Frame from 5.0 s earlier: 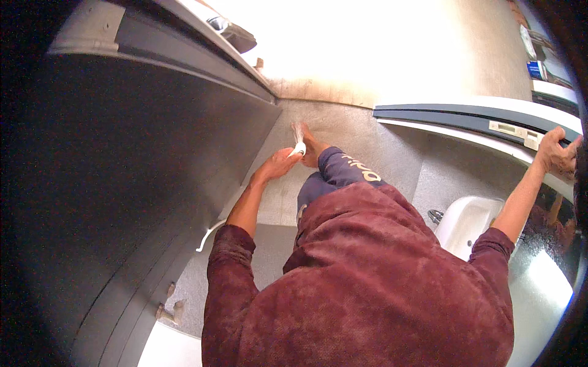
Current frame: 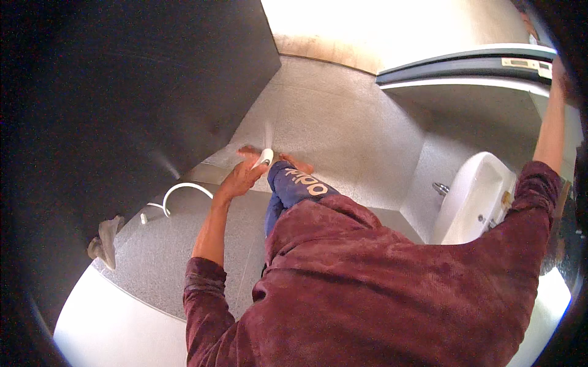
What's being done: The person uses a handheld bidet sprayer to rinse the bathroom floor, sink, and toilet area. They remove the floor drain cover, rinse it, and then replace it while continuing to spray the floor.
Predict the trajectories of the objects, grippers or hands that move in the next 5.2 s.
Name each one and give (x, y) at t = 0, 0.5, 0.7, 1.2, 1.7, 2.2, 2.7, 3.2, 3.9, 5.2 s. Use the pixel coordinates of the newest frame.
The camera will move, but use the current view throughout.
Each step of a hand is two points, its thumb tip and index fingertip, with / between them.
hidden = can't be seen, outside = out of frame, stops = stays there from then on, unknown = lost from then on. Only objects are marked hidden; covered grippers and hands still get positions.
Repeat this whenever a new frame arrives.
white handheld bidet sprayer: (265, 159) (324, 140) (318, 121) (294, 97) (271, 100) (269, 96) (264, 94) (270, 95) (312, 97) (255, 104)
left hand: (266, 166)/(263, 171) (327, 146)/(318, 154) (319, 127)/(311, 137) (295, 102)/(289, 112) (270, 103)/(268, 116) (271, 101)/(266, 114) (266, 100)/(259, 111) (271, 99)/(270, 110) (314, 107)/(306, 110) (258, 110)/(253, 122)

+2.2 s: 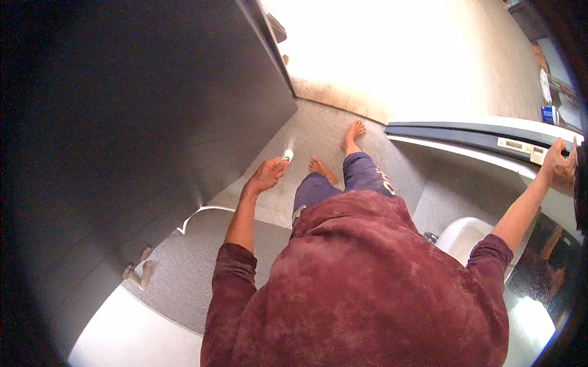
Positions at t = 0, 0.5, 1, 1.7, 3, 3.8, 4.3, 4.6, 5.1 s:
white handheld bidet sprayer: (287, 157) (282, 155) (287, 157) (324, 160) (274, 162) (281, 211) (252, 231) (243, 231) (213, 256)
dark gray door with metal handle: (152, 133) (152, 133) (152, 133) (152, 133) (152, 133) (152, 133) (152, 133) (214, 76) (166, 106)
left hand: (288, 163)/(283, 171) (283, 161)/(276, 168) (288, 162)/(286, 169) (324, 171)/(317, 170) (276, 169)/(271, 177) (283, 214)/(278, 225) (258, 237)/(260, 235) (247, 236)/(252, 233) (216, 259)/(223, 255)

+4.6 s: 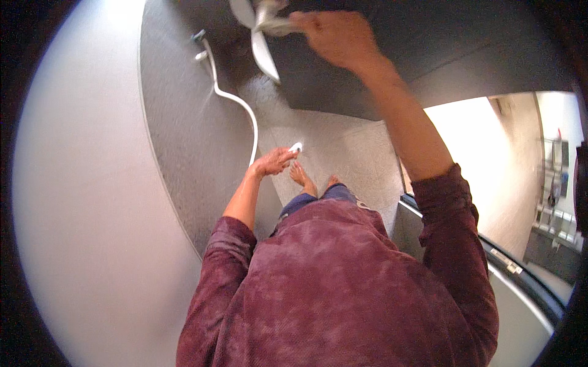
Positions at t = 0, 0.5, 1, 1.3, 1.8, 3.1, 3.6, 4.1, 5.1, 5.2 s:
white handheld bidet sprayer: (295, 149) (243, 138) (325, 154) (329, 140) (292, 141) (264, 118) (254, 124) (274, 131) (278, 136) (278, 135)
dark gray door with metal handle: (423, 55) (416, 42) (513, 198) (496, 194) (454, 157) (310, 151) stops
left hand: (297, 156)/(296, 158) (245, 143)/(251, 148) (331, 164)/(322, 163) (329, 148)/(324, 146) (293, 144)/(286, 150) (264, 120)/(263, 131) (256, 127)/(255, 138) (278, 134)/(276, 139) (277, 142)/(279, 143) (276, 140)/(279, 143)
right hand: (291, 20)/(306, 23) (345, 121)/(362, 120) (471, 241)/(469, 229) (476, 307)/(482, 288) (487, 300)/(492, 295) (369, 100)/(370, 101) (354, 99)/(356, 99) (282, 120)/(279, 123) (281, 143)/(277, 136) (280, 143)/(276, 136)

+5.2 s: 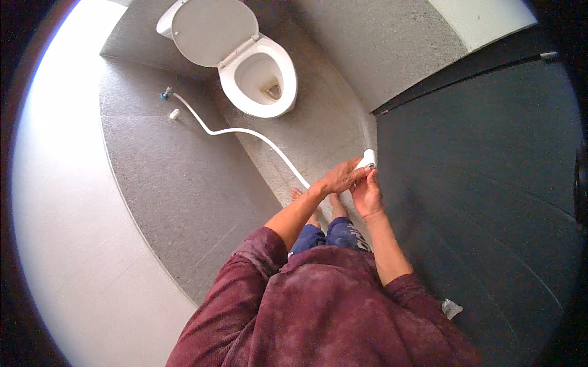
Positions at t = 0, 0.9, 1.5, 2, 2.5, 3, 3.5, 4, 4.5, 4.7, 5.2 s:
white handheld bidet sprayer: (367, 161) (292, 141) (293, 115) (321, 74) (350, 97) (372, 113) (348, 112) (347, 109) (333, 97) (329, 94) (327, 94)
white toilet lid: (214, 30) (214, 30) (214, 30) (214, 30) (216, 37) (232, 58) (237, 70) (226, 68) stops
left hand: (369, 169)/(367, 170) (294, 145)/(283, 134) (286, 114)/(282, 118) (193, 48)/(176, 46) (183, 28)/(181, 28) (231, 91)/(234, 75) (264, 112)/(267, 93) (238, 103)/(243, 94) (176, 91)/(178, 87) stops
right hand: (376, 171)/(362, 161) (302, 156)/(290, 151) (294, 129)/(291, 129) (333, 73)/(321, 79) (359, 100)/(346, 101) (378, 116)/(367, 112) (357, 117)/(345, 113) (353, 113)/(343, 108) (337, 99)/(331, 97) (332, 97)/(327, 95) (330, 97)/(325, 96)

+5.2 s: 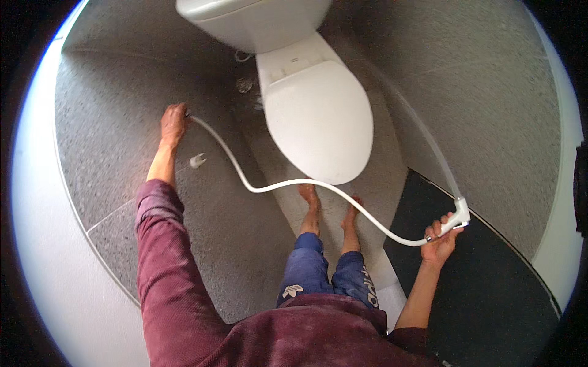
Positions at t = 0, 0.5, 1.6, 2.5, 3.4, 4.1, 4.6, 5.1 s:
white handheld bidet sprayer: (457, 217) (455, 217) (449, 218) (436, 206) (325, 245) (312, 260) (307, 247) (303, 243)
blue and chrome water valve: (186, 112) (180, 116) (181, 116) (169, 144) stops
left hand: (187, 115)/(188, 105) (178, 122)/(179, 109) (181, 122)/(183, 112) (289, 252)/(283, 242) (312, 304)/(305, 296) (310, 308)/(304, 299) (314, 309)/(309, 302) (314, 310)/(308, 302)
right hand: (463, 229)/(451, 214) (460, 230)/(450, 214) (456, 227)/(445, 216) (443, 209)/(431, 205) (330, 253)/(330, 239) (319, 269)/(322, 254) (313, 257)/(317, 238) (310, 255)/(311, 233)

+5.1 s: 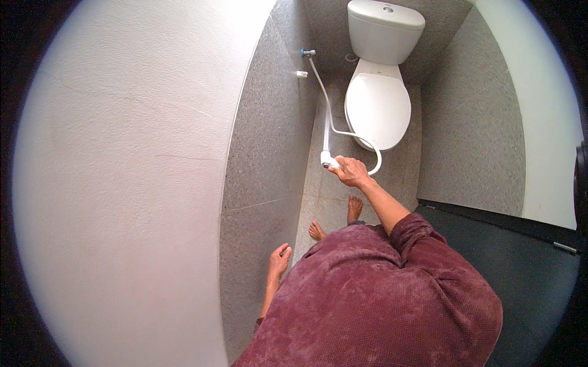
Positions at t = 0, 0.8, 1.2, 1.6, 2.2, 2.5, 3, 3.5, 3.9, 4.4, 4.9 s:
white handheld bidet sprayer: (330, 161) (332, 153) (323, 164) (327, 230) (355, 242) (389, 229) (464, 227) (469, 219) (471, 220) (482, 204) (496, 240)
left hand: (290, 249)/(287, 244) (300, 216)/(299, 208) (288, 234)/(287, 229) (288, 250)/(288, 244) (278, 249)/(279, 244) (274, 246)/(274, 238) (290, 243)/(288, 231) (288, 258)/(284, 249) (284, 252)/(281, 244) (347, 247)/(339, 236) (407, 216)/(401, 208)
right hand: (330, 169)/(337, 162) (329, 159)/(336, 154) (320, 174)/(326, 170) (327, 236)/(336, 232) (354, 248)/(361, 246) (388, 240)/(386, 237) (468, 232)/(460, 224) (474, 225)/(465, 217) (478, 225)/(467, 216) (487, 213)/(477, 204) (499, 243)/(493, 237)

